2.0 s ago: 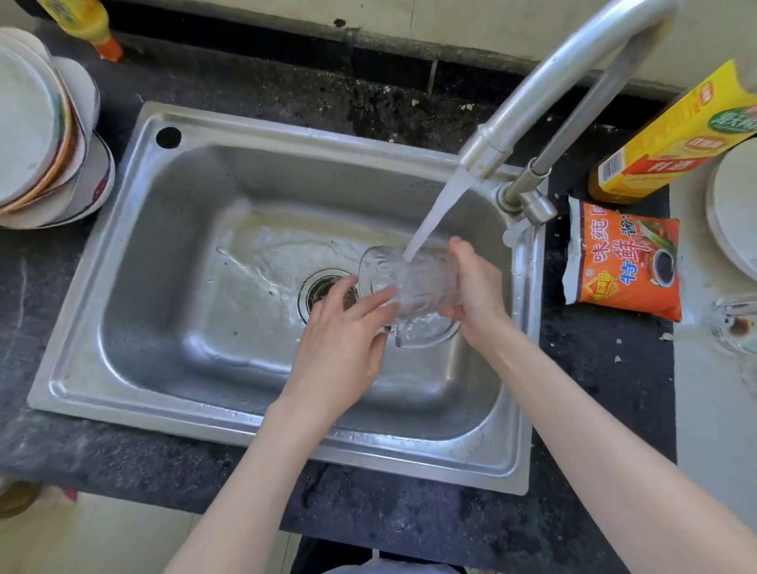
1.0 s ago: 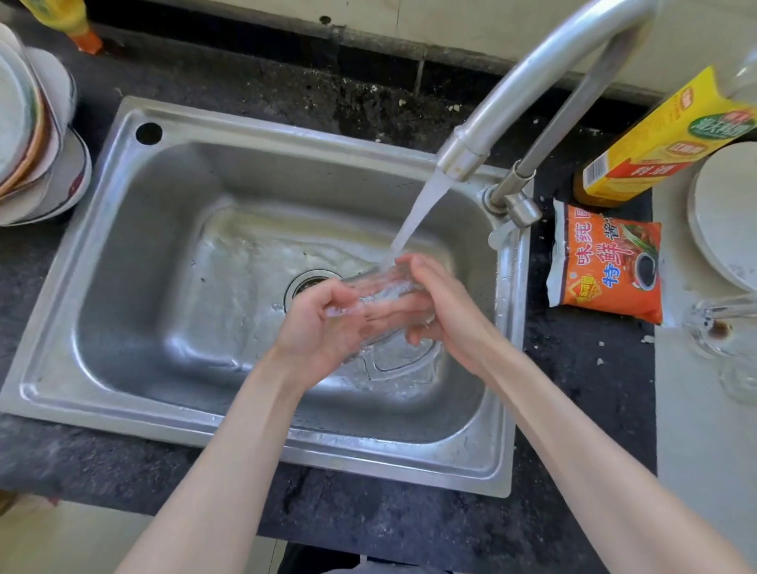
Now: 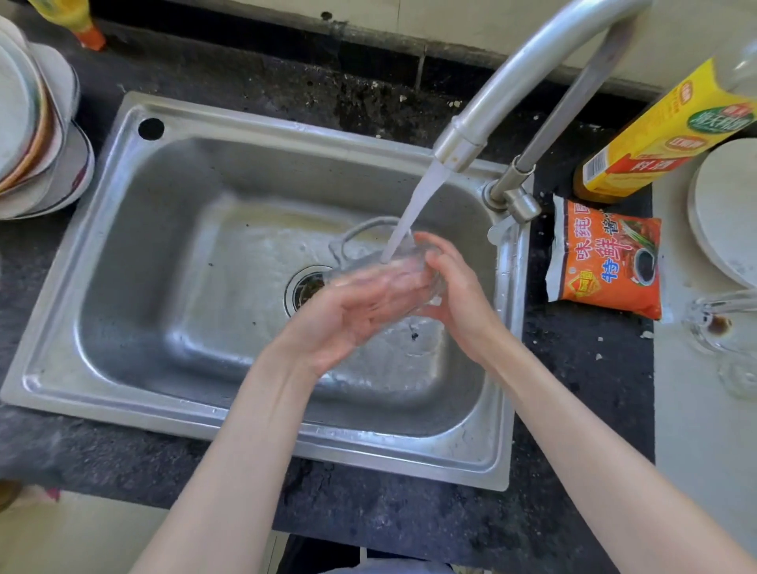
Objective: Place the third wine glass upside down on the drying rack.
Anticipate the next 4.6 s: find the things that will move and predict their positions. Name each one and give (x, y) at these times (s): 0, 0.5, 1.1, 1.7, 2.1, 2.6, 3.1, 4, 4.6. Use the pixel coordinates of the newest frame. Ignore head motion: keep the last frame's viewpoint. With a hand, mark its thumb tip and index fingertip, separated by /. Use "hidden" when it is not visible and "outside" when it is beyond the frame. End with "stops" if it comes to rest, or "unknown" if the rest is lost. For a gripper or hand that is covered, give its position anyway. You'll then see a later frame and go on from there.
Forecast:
clear glass mug with handle: (388, 282) (410, 271) (390, 293) (377, 279) (370, 278) (399, 262) (399, 256) (402, 269) (398, 265)
left hand: (402, 284)/(425, 268) (396, 284)/(426, 263) (401, 269)/(428, 266) (339, 269)/(349, 281) (325, 270)/(355, 269) (364, 239)/(386, 255) (427, 285)/(403, 289) (382, 247)/(399, 208) (374, 253)/(403, 224)
right hand: (423, 246)/(402, 238) (448, 220)/(408, 236) (423, 241)/(407, 232) (369, 249)/(385, 240) (356, 263)/(380, 227) (447, 228)/(420, 244) (445, 242)/(388, 248) (399, 245)/(371, 245) (407, 256)/(369, 262)

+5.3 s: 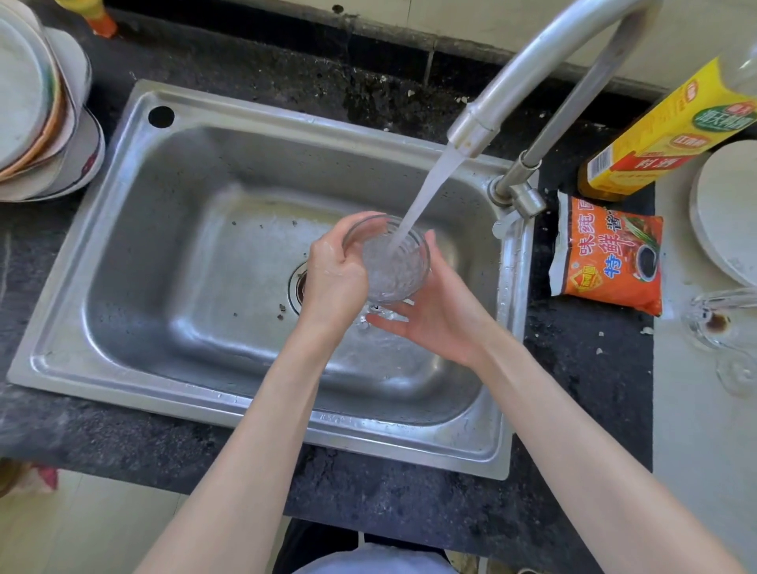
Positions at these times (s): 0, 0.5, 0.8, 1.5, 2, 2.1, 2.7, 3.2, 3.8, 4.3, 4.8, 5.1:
clear glass mug with handle: (389, 260) (392, 273) (391, 298) (397, 236) (397, 241) (400, 252) (388, 278) (413, 296) (451, 311) (607, 501) outside hidden
metal faucet lever: (506, 222) (506, 222) (506, 222) (517, 216) (518, 204) (532, 199) stops
left hand: (351, 250)/(385, 218) (388, 234)/(387, 224) (409, 263)/(392, 247) (367, 188)/(406, 202) (376, 187)/(420, 205) (371, 199)/(423, 215) (363, 214)/(382, 245) (372, 244)/(449, 312) (399, 261)/(478, 325) (553, 433)/(562, 532) outside outside
right hand: (412, 234)/(369, 256) (416, 235)/(381, 264) (433, 231)/(377, 304) (506, 218)/(518, 199) (500, 209)/(522, 191) (523, 186)/(533, 181) (530, 207)/(535, 197) (418, 357)/(460, 254) (439, 383)/(513, 249) (566, 554)/(709, 536) unknown

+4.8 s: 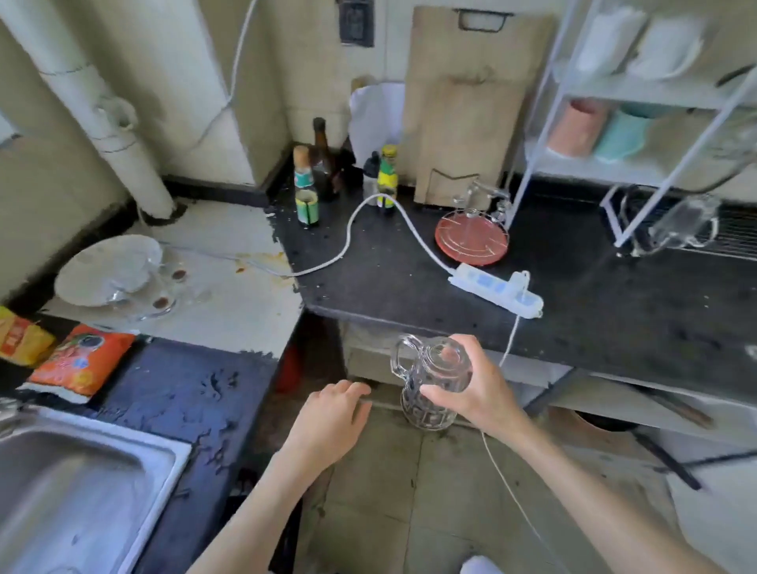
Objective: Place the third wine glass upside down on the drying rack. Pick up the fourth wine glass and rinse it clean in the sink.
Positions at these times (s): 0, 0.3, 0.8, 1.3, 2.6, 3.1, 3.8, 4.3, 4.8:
clear glass mug with handle: (434, 379) (682, 398) outside outside (725, 231) (725, 231) hidden hidden hidden
left hand: (367, 395)/(369, 379) (574, 382)/(572, 373) (669, 309)/(671, 308) (707, 245)/(699, 250) (706, 267)/(690, 272) (643, 393)/(623, 399) (336, 427)/(326, 425) (205, 382)/(202, 378) (145, 335)/(149, 336)
right hand: (417, 389)/(438, 349) (669, 401)/(708, 368) outside outside outside (686, 359)/(649, 330) (387, 338)/(369, 328) (252, 295)/(242, 283) (176, 268)/(172, 234)

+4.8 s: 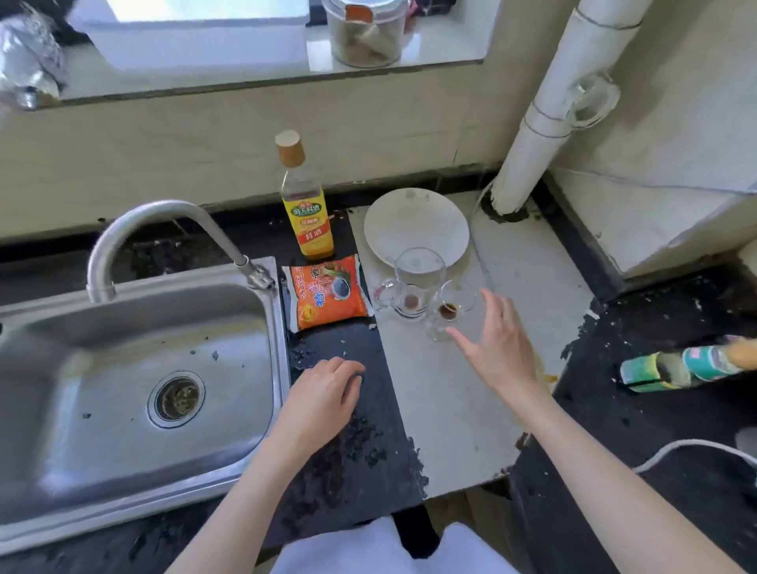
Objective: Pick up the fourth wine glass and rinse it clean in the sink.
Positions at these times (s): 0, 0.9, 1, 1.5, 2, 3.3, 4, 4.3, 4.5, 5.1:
small stemmed wine glass: (450, 310) (347, 385) (300, 404) (110, 428) (165, 381) (185, 419) (179, 386) (181, 385) (183, 396) (182, 385)
metal faucet lever: (264, 277) (264, 277) (264, 277) (264, 277) (263, 278) (259, 299) (256, 299) (254, 299) stops
left hand: (358, 373)/(362, 364) (272, 438)/(279, 416) (233, 446)/(243, 424) (96, 451)/(98, 407) (160, 394)/(147, 372) (174, 395)/(186, 414) (171, 388)/(172, 368) (174, 386)/(175, 372) (176, 387)/(184, 400) (169, 386)/(179, 382)
right hand: (448, 326)/(483, 284) (331, 414)/(335, 358) (280, 435)/(282, 377) (59, 449)/(81, 397) (238, 293)/(254, 265) (237, 337)/(246, 300) (239, 338)/(249, 305) (239, 338)/(249, 304) stops

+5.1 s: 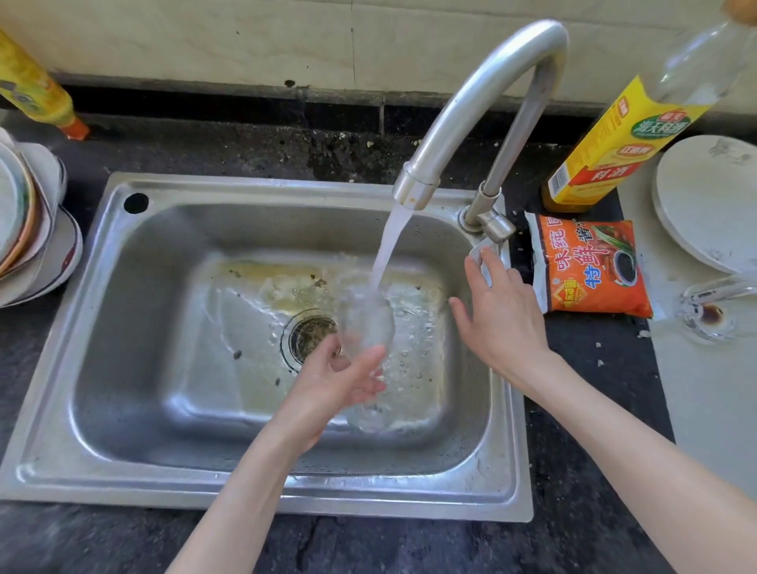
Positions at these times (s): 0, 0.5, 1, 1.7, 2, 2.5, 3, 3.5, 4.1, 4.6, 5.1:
small stemmed wine glass: (368, 343) (377, 332) (383, 308) (374, 320) (375, 328) (374, 324) (401, 320) (395, 315) (382, 325) (384, 321) (390, 327)
left hand: (386, 351)/(371, 339) (400, 351)/(376, 315) (389, 277)/(402, 298) (374, 261)/(364, 262) (370, 274)/(378, 278) (372, 259)/(360, 254) (370, 306)/(376, 295) (402, 380)/(421, 340) (370, 389)/(409, 335) (394, 349)/(387, 348) (402, 364)/(391, 354)
right hand: (453, 294)/(471, 252) (453, 292)/(471, 252) (408, 280)/(360, 324) (393, 272)/(345, 323) (400, 279)/(365, 344) (392, 269)/(341, 328) (406, 270)/(367, 306) (405, 246)/(405, 317) (398, 266)/(384, 307) (392, 265)/(365, 310) (398, 267)/(369, 317)

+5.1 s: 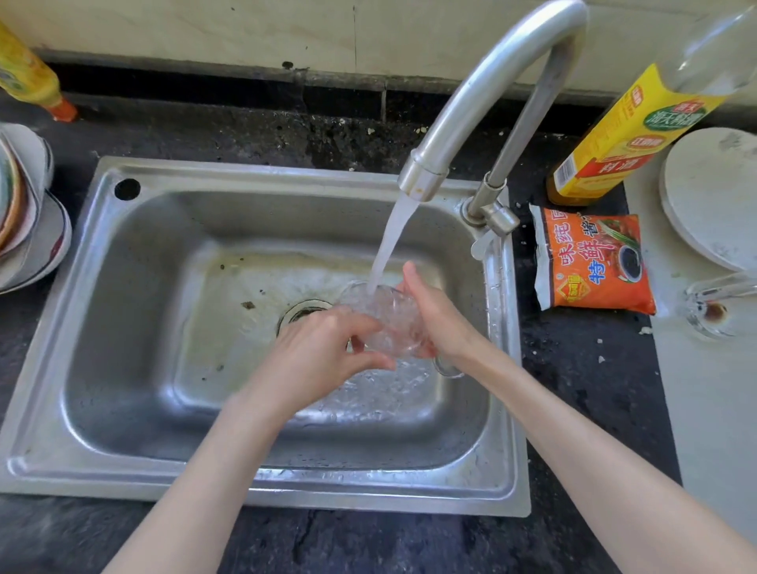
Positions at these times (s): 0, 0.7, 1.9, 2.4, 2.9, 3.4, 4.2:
small stemmed wine glass: (390, 322) (392, 319) (386, 338) (354, 309) (333, 299) (337, 288) (377, 302)
left hand: (403, 360)/(391, 349) (407, 353)/(394, 335) (403, 362)/(404, 373) (346, 297)/(339, 315) (309, 265)/(341, 291) (325, 251)/(329, 268) (417, 313)/(373, 270)
right hand: (399, 260)/(369, 310) (402, 260)/(372, 302) (378, 271)/(376, 351) (365, 288)/(366, 323) (360, 262)/(350, 294) (396, 281)/(391, 300) (474, 267)/(505, 218)

